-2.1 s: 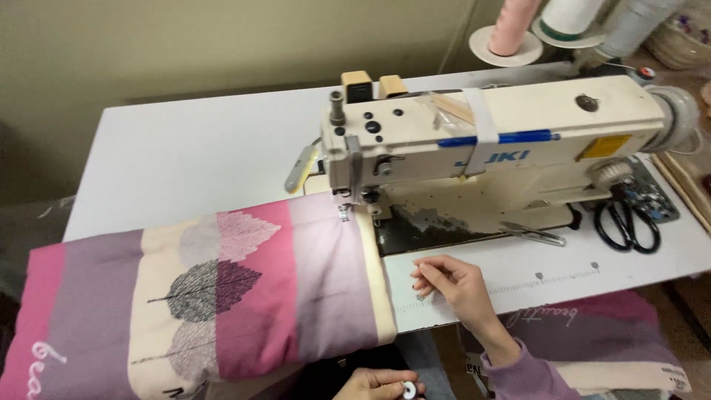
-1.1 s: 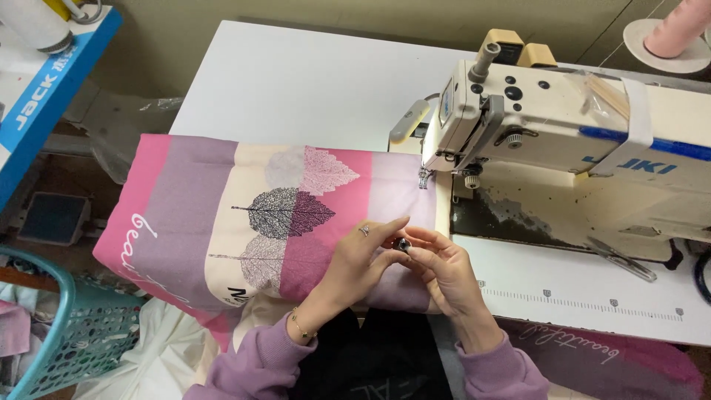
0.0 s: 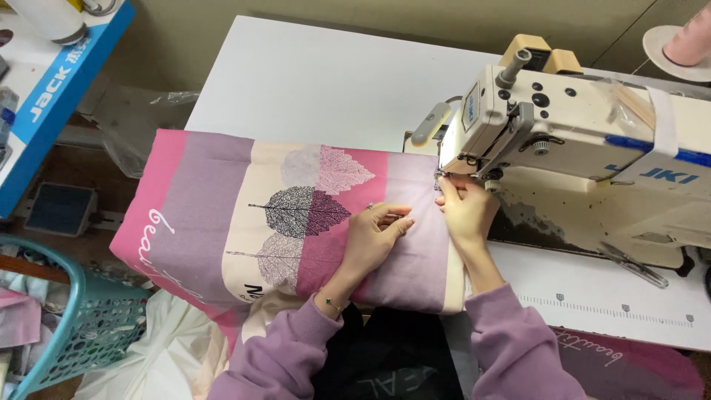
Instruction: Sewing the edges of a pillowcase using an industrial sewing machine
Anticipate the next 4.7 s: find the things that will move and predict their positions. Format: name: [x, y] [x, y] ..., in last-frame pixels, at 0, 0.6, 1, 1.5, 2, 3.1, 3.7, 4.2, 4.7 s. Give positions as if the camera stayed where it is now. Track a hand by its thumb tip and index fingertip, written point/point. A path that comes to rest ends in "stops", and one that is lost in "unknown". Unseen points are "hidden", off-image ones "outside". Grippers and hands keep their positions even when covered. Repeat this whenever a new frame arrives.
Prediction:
small metal bobbin with thread: [415, 224] [416, 223] [401, 254] [399, 261] [406, 266] [394, 253] hidden hidden hidden
left hand: [410, 221]/[409, 208] [418, 227]/[420, 218] [402, 256]/[403, 243] [403, 281]/[398, 250] [401, 271]/[405, 253] [392, 258]/[388, 247] [424, 258]/[426, 247] [437, 229]/[445, 221] [447, 212]/[456, 201]
right hand: [441, 181]/[441, 185] [437, 213]/[437, 215] [417, 346]/[416, 348] [425, 259]/[425, 264] [421, 250]/[420, 253] [430, 257]/[431, 252] [432, 266]/[427, 278] [437, 248]/[435, 251] [449, 224]/[446, 218]

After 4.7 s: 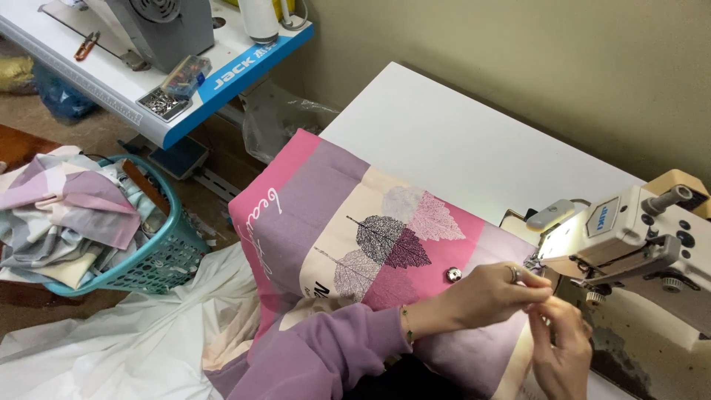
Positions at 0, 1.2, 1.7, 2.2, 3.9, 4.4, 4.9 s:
left hand: [531, 301]/[548, 295] [447, 397]/[464, 382] outside/[472, 385] [479, 386]/[501, 376] [476, 377]/[505, 360] [456, 348]/[474, 333] outside

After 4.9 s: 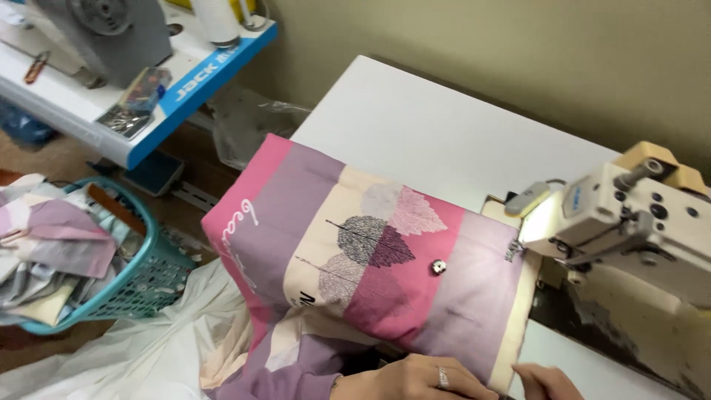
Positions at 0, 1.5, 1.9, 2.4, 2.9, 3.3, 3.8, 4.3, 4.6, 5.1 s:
small metal bobbin with thread: hidden [528, 326] [518, 289] [528, 313] [499, 364] [493, 348] [496, 336] [503, 334] [498, 316] [539, 373]
left hand: outside [505, 329]/[525, 330] [506, 293]/[520, 290] [506, 316]/[523, 316] [475, 370]/[494, 370] [473, 352]/[489, 348] [479, 342]/[492, 339] [487, 335]/[501, 332] [478, 320]/[495, 319] [519, 392]/[534, 382]
right hand: [523, 372]/[513, 370] [535, 316]/[529, 328] [514, 316]/[506, 324] [499, 330]/[493, 331] [502, 359]/[494, 370] [470, 377]/[468, 392] [482, 365]/[479, 365] [502, 337]/[495, 343] [489, 329]/[481, 325] [506, 354]/[491, 358]

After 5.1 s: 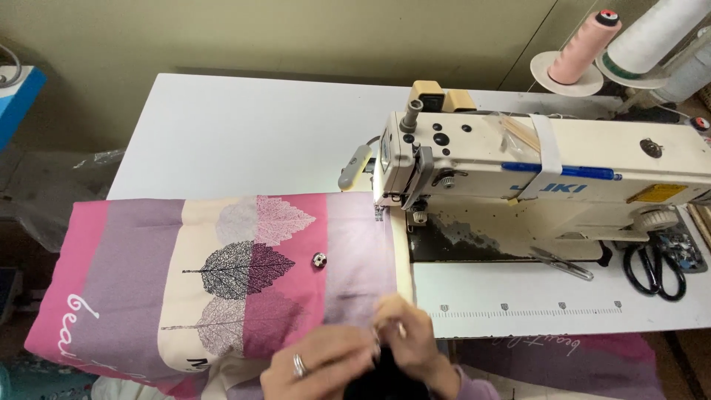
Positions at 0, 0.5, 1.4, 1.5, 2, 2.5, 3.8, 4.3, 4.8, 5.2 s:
small metal bobbin with thread: [375, 347] [374, 321] [375, 312] [383, 316] [378, 283] [371, 336] [373, 322] [379, 304] [384, 288] [370, 245]
left hand: [361, 378]/[374, 357] [355, 332]/[371, 324] [367, 316]/[374, 311] [377, 322]/[380, 316] [364, 295]/[375, 286] [349, 354]/[369, 339] [355, 334]/[369, 327] [364, 315]/[374, 309] [369, 302]/[381, 295] [362, 254]/[368, 247]
right hand: [383, 320]/[377, 329] [375, 376]/[369, 377] [388, 319]/[384, 329] [387, 298]/[385, 303] [389, 272]/[386, 277] [389, 362]/[380, 375] [376, 350]/[365, 350] [380, 320]/[371, 323] [384, 275]/[383, 286] [371, 268]/[367, 272]

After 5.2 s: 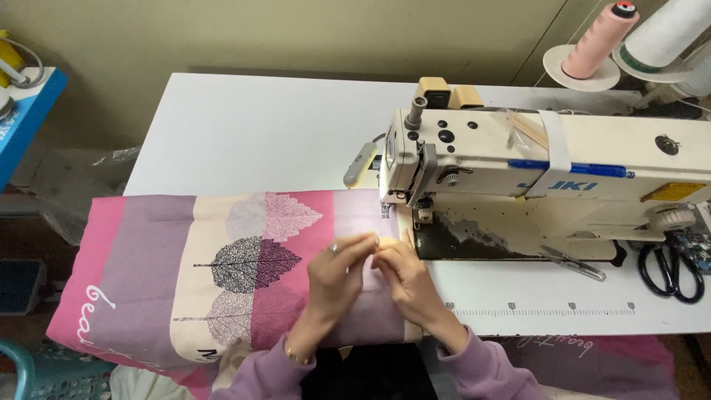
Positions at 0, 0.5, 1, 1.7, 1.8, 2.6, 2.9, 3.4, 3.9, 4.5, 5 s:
small metal bobbin with thread: [375, 240] [419, 361] [385, 318] [389, 318] [375, 309] [382, 261] [369, 276] [345, 300] [395, 346] [416, 350] [403, 319]
left hand: [368, 248]/[374, 241] [403, 394]/[422, 373] [366, 327]/[381, 317] [378, 328]/[388, 323] [368, 311]/[376, 305] [372, 270]/[382, 263] [374, 257]/[382, 250] [333, 340]/[349, 320] [375, 371]/[389, 353] [405, 358]/[414, 345] [387, 325]/[398, 317]
right hand: [377, 263]/[373, 267] [420, 320]/[400, 320] [385, 364]/[380, 369] [395, 299]/[395, 309] [382, 316]/[384, 323] [386, 272]/[389, 280] [387, 251]/[389, 259] [391, 359]/[387, 367] [384, 335]/[388, 325] [415, 334]/[411, 343] [408, 307]/[408, 318]

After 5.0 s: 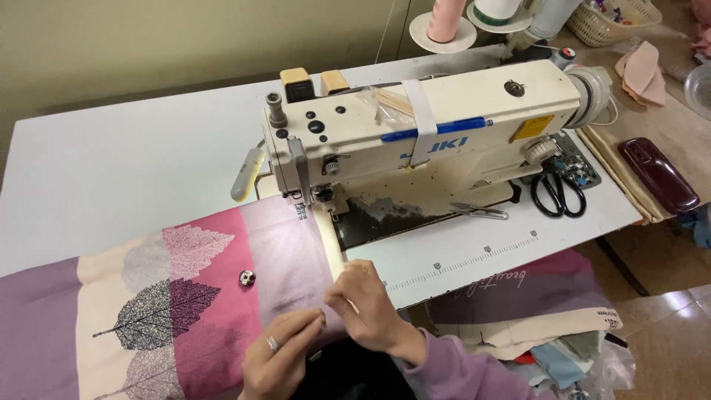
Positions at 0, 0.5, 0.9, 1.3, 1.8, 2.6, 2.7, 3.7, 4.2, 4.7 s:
small metal bobbin with thread: [322, 319] [304, 287] [291, 264] [300, 301] [292, 309] [315, 325] [290, 312] [313, 299] [290, 363] [303, 399]
left hand: [308, 330]/[316, 319] [294, 298]/[303, 287] [285, 273]/[289, 270] [299, 312]/[300, 307] [284, 322]/[289, 312] [286, 336]/[303, 326] [282, 330]/[296, 320] [302, 318]/[310, 308] [274, 384]/[288, 365] outside/[299, 399]
right hand: [326, 305]/[331, 315] [308, 284]/[315, 294] [295, 266]/[301, 274] [310, 262]/[301, 266] [310, 326]/[310, 325] [317, 302]/[315, 306] [314, 316]/[310, 318] [310, 258]/[307, 263] [391, 336]/[397, 333] [346, 331]/[345, 333]

